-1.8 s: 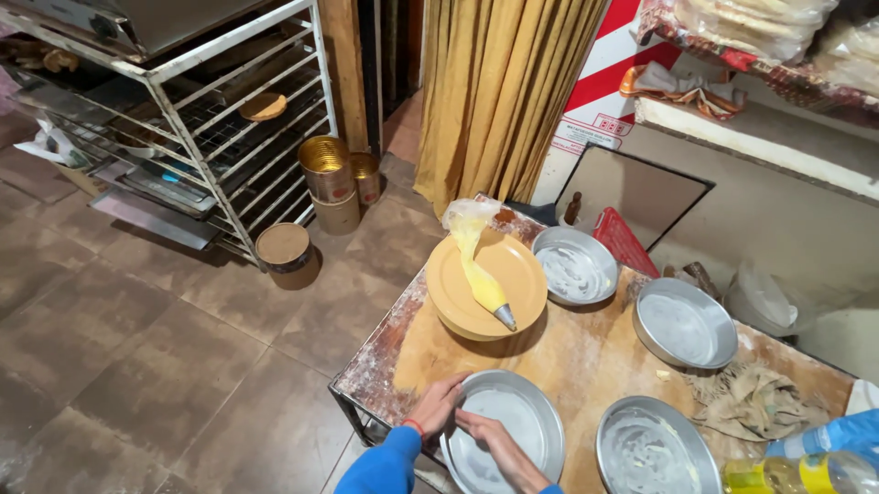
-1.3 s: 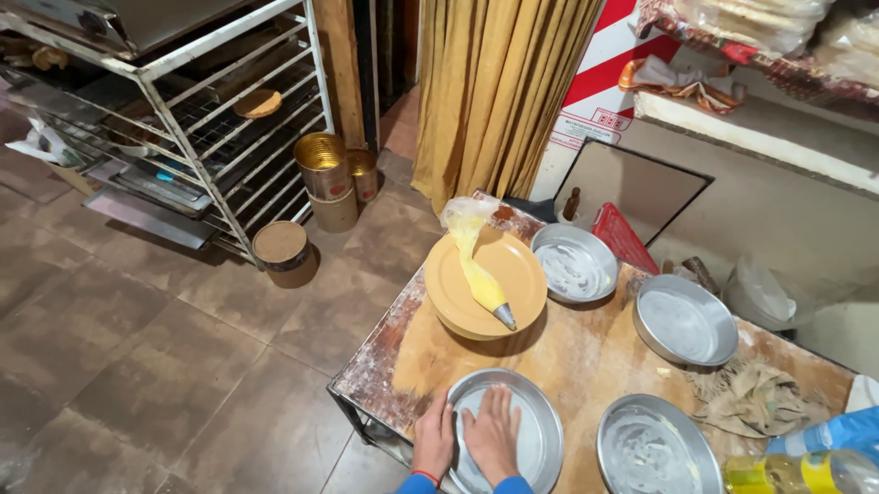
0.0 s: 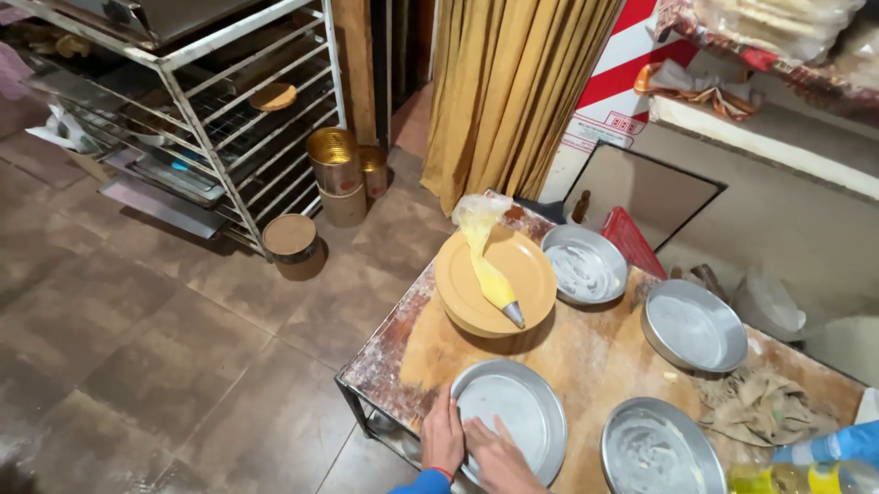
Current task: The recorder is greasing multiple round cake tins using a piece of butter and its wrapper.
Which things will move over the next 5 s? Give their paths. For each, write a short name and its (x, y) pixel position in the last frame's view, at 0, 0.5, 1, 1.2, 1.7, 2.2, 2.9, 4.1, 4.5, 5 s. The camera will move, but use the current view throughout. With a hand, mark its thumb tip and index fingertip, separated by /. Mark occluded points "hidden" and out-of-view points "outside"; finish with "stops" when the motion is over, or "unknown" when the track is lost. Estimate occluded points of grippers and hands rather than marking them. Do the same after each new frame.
round metal cake tin: (507, 424) (508, 423) (509, 424) (507, 429) (499, 426) (484, 415) (484, 420) (484, 418) (487, 415) (483, 421)
left hand: (451, 400)/(448, 384) (453, 402)/(450, 385) (454, 399)/(453, 382) (462, 382)/(464, 369) (445, 415)/(436, 394) (438, 378)/(440, 364) (440, 377)/(445, 367) (438, 377)/(442, 363) (442, 379)/(446, 366) (431, 362)/(429, 351)
right hand: (486, 457)/(466, 427) (512, 454)/(487, 422) (469, 422)/(471, 378) (475, 456)/(452, 419) (519, 424)/(510, 388) (458, 419)/(447, 385) (483, 421)/(459, 397) (492, 417)/(484, 397) (480, 362)/(494, 365) (485, 415)/(485, 396)

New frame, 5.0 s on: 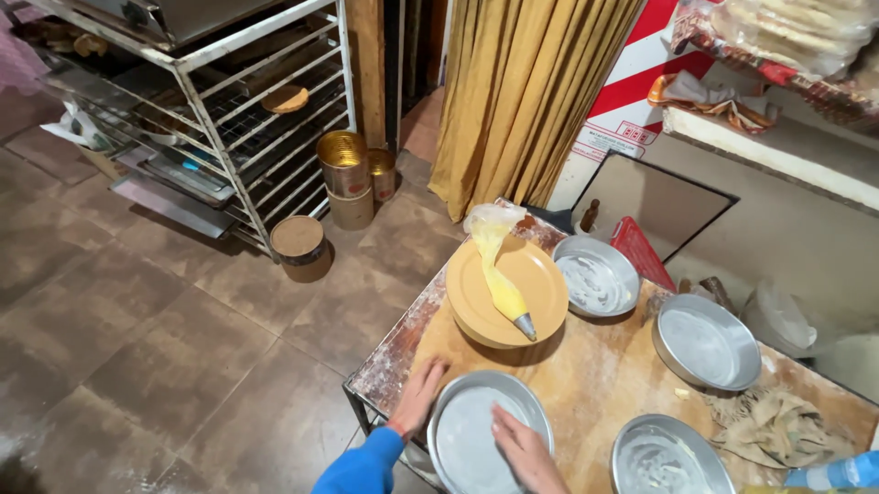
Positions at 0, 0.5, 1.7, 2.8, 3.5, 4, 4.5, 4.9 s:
left hand: (440, 373)/(437, 361) (436, 412)/(431, 394) (461, 384)/(465, 378) stops
right hand: (493, 429)/(492, 408) (476, 404)/(481, 377) (496, 440)/(477, 399) (506, 484)/(491, 455) outside (498, 426)/(481, 398) outside/(501, 493) outside/(489, 492)

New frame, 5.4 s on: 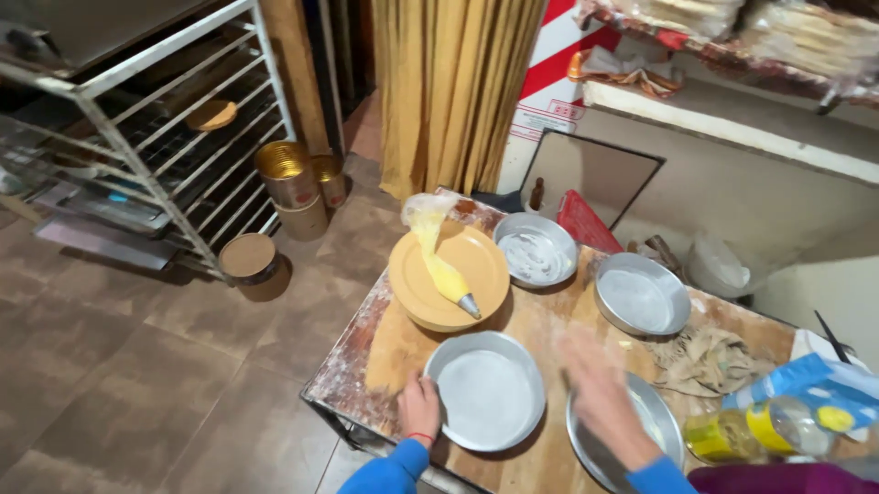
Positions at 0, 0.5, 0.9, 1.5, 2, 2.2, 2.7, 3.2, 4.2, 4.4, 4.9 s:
round metal cake tin: (483, 391) (529, 347) (543, 342) stops
round metal cake tin: (628, 432) (607, 449) (562, 465) (451, 434) (438, 412) (442, 414) (444, 406) stops
left hand: (427, 376)/(424, 371) (496, 369)/(486, 369) (515, 407)/(512, 398) (396, 396)/(393, 384) (382, 392)/(388, 375) (383, 393)/(388, 376) (385, 394)/(385, 374) (384, 390)/(387, 374) (389, 392)/(390, 372) stops
right hand: (586, 391)/(567, 340) outside/(577, 482) outside (473, 467)/(464, 435) (433, 458)/(425, 423) (411, 443)/(405, 407) (432, 378)/(465, 363) (409, 407)/(409, 370) (451, 413)/(443, 391) (429, 419)/(425, 397) (418, 433)/(407, 410)

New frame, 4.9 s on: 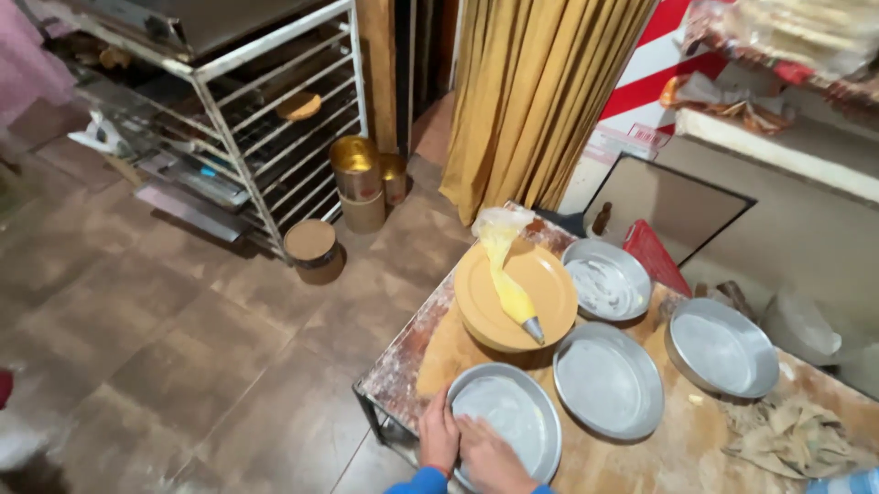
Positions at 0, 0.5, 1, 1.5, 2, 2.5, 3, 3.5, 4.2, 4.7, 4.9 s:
left hand: (446, 403)/(447, 386) (445, 403)/(446, 385) (443, 404)/(445, 385) (446, 405)/(447, 387) (466, 376)/(456, 353) (446, 410)/(446, 391) stops
right hand: (466, 451)/(457, 425) (463, 438)/(456, 412) (514, 414)/(512, 395) (463, 409)/(470, 379) (524, 459)/(504, 417) (482, 467)/(471, 435) (496, 418)/(500, 396) (501, 419)/(506, 390) (474, 464)/(456, 426) (493, 449)/(476, 420) (519, 471)/(488, 445)

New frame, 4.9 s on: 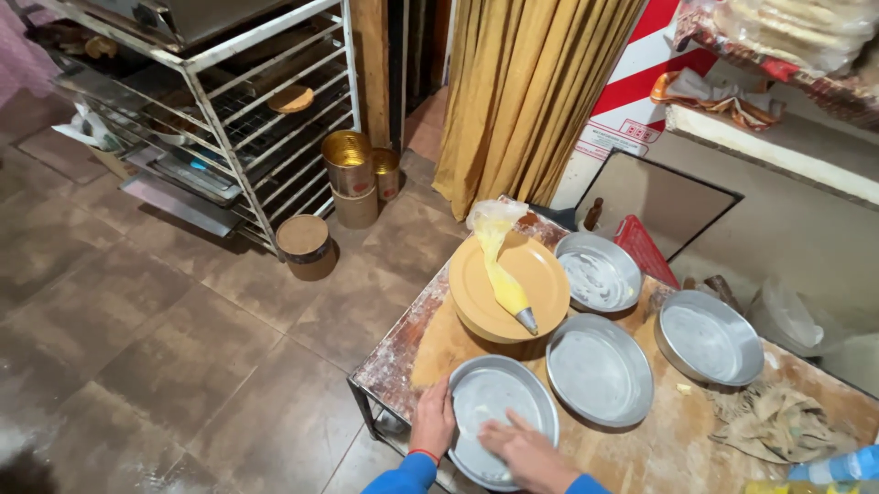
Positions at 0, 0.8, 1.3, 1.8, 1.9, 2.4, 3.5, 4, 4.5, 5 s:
round metal cake tin: (500, 421) (498, 419) (500, 418) (490, 427) (491, 422) (495, 420) (487, 414) (480, 425) stops
left hand: (447, 394)/(446, 377) (445, 392)/(444, 376) (446, 393)/(447, 377) (448, 386)/(437, 365) (447, 400)/(426, 375) (444, 425)/(434, 390) (430, 410)/(426, 386) (443, 378)/(450, 363) stops
right hand: (513, 456)/(483, 431) (496, 460)/(474, 437) (474, 406)/(471, 377) (513, 437)/(495, 418) (512, 423)/(506, 398) (472, 399)/(471, 380) (471, 400)/(482, 370) (453, 448)/(429, 433) (493, 413)/(483, 384) (490, 476)/(448, 462)

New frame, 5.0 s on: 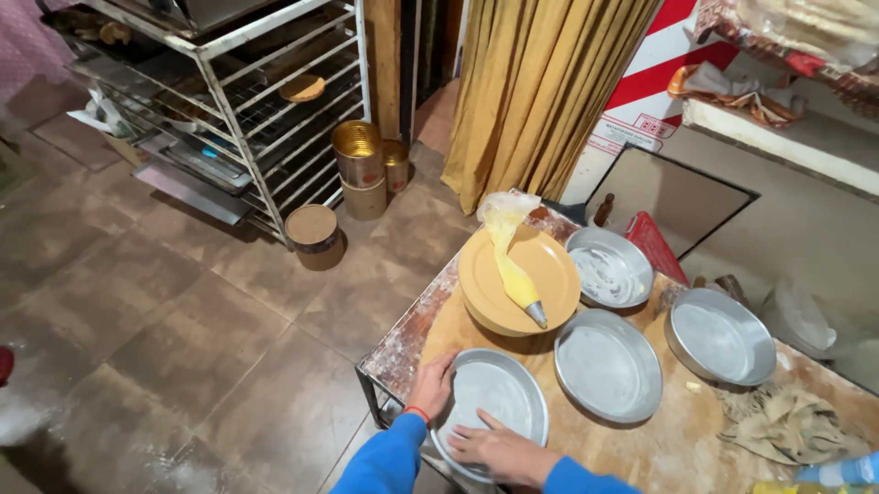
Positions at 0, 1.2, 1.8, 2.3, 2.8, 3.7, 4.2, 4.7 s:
round metal cake tin: (489, 416) (488, 415) (492, 411) (492, 416) (495, 415) (647, 427) hidden hidden
round metal cake tin with butter smears: (608, 268) (608, 268) (608, 268) (608, 268) (608, 268) (608, 268) (613, 256) (616, 332)
right hand: (494, 463)/(453, 448) (467, 428)/(440, 400) (466, 400)/(464, 362) (527, 456)/(511, 451) (517, 433)/(520, 420) (680, 305)/(680, 310) (639, 278)/(633, 294) (659, 346)/(661, 350)

